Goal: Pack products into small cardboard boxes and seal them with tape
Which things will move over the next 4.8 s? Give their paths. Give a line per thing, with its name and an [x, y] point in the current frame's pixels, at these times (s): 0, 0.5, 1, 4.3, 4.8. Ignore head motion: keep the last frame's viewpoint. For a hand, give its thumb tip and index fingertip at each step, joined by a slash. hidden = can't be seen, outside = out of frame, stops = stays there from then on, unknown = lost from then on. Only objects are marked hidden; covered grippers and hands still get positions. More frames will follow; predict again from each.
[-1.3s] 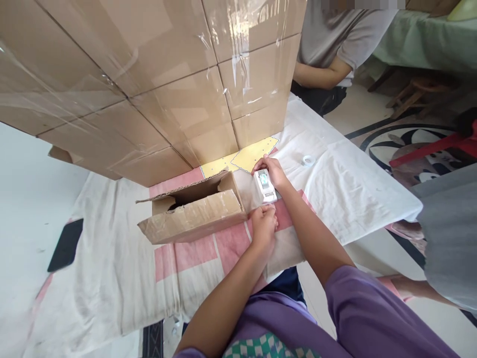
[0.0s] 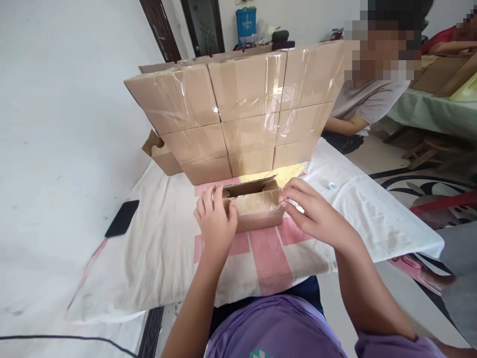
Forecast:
piece of clear tape: [282, 200] [273, 193] [272, 192] hidden hidden
left hand: [230, 206]/[226, 189] [242, 213]/[241, 198] [245, 214]/[242, 199] [227, 217]/[226, 210] [242, 219]/[240, 214]
right hand: [285, 204]/[281, 211] [272, 188]/[275, 196] [268, 192]/[265, 183] unknown

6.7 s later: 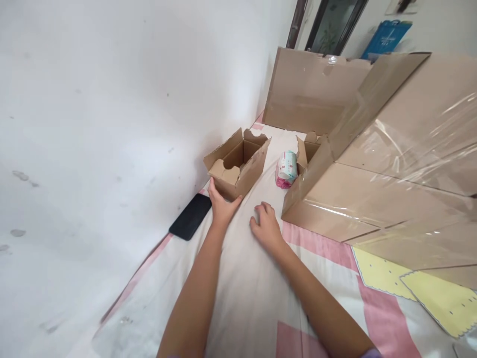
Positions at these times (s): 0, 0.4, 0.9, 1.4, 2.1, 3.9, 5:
pink and pale blue soft pack: [286, 169] [286, 165] [286, 163] [283, 164] hidden hidden outside
right hand: [254, 218]/[254, 210] [270, 177]/[278, 169] [276, 176]/[279, 170] [271, 175]/[275, 169] unknown

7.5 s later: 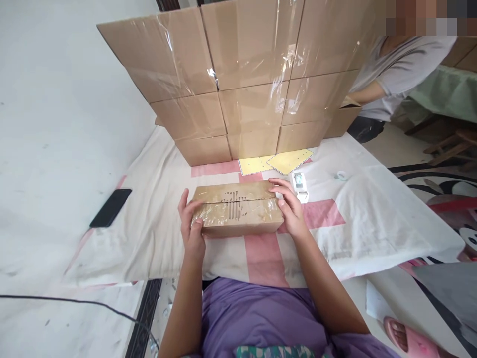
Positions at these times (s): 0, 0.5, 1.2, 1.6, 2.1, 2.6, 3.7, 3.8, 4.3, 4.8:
small cardboard box with printed flaps: [237, 208] [240, 209] [232, 205] [233, 190] [233, 192] [234, 193] stops
piece of clear tape: hidden hidden hidden hidden hidden hidden [303, 197] [303, 197] [303, 198] [298, 210]
left hand: [201, 217]/[200, 202] [205, 219]/[211, 206] [220, 228]/[212, 206] [219, 211]/[213, 191] [221, 215]/[212, 194] [222, 215]/[211, 195] [224, 214]/[213, 196] [224, 213]/[212, 197] [225, 214]/[212, 197] [221, 211]/[212, 199]
right hand: [279, 198]/[268, 193] [284, 194]/[268, 194] [326, 173]/[320, 175] [306, 183]/[306, 192] [296, 189]/[313, 188] [299, 188]/[307, 187] [303, 195]/[307, 204] [302, 195]/[306, 204] [303, 200]/[304, 206] [297, 205]/[296, 214]

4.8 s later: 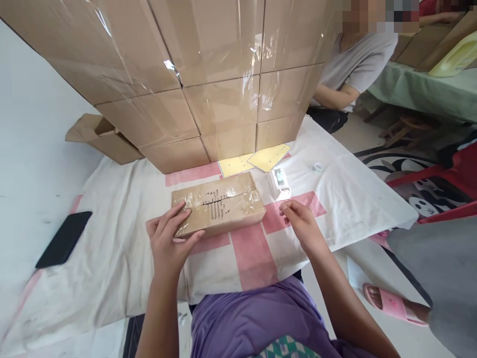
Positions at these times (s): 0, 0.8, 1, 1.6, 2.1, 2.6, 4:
small cardboard box with printed flaps: [218, 205] [208, 206] [208, 206] [209, 199] [210, 197] [212, 193] [217, 195]
piece of clear tape: [282, 209] [210, 247] [206, 243] [191, 213] [192, 206] [189, 207] [186, 205]
left hand: [202, 225]/[191, 213] [210, 255]/[218, 257] [201, 245]/[211, 251] [183, 213]/[197, 213] [185, 211]/[196, 208] [176, 215]/[195, 209] [189, 234]/[186, 215]
right hand: [281, 205]/[282, 213] [217, 240]/[202, 237] [216, 204]/[203, 184] [210, 207]/[203, 188] [208, 207]/[197, 193] [191, 216]/[182, 202] [191, 210]/[187, 209]

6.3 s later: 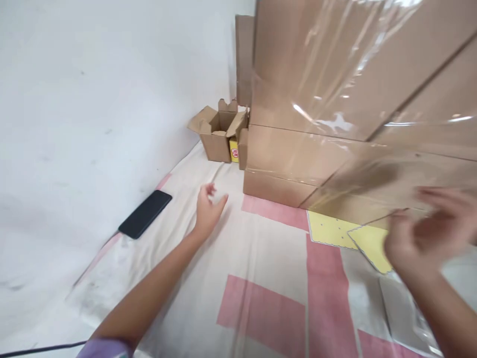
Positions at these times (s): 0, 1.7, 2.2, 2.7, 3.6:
small cardboard box with tabbed flaps: [218, 134] hidden hidden [366, 319] [348, 299]
yellow snack box: [234, 150] [234, 150] outside [382, 205] [283, 263]
right hand: [353, 211]/[356, 197] outside outside/[355, 352] [436, 292]/[411, 252] [333, 284]/[325, 279]

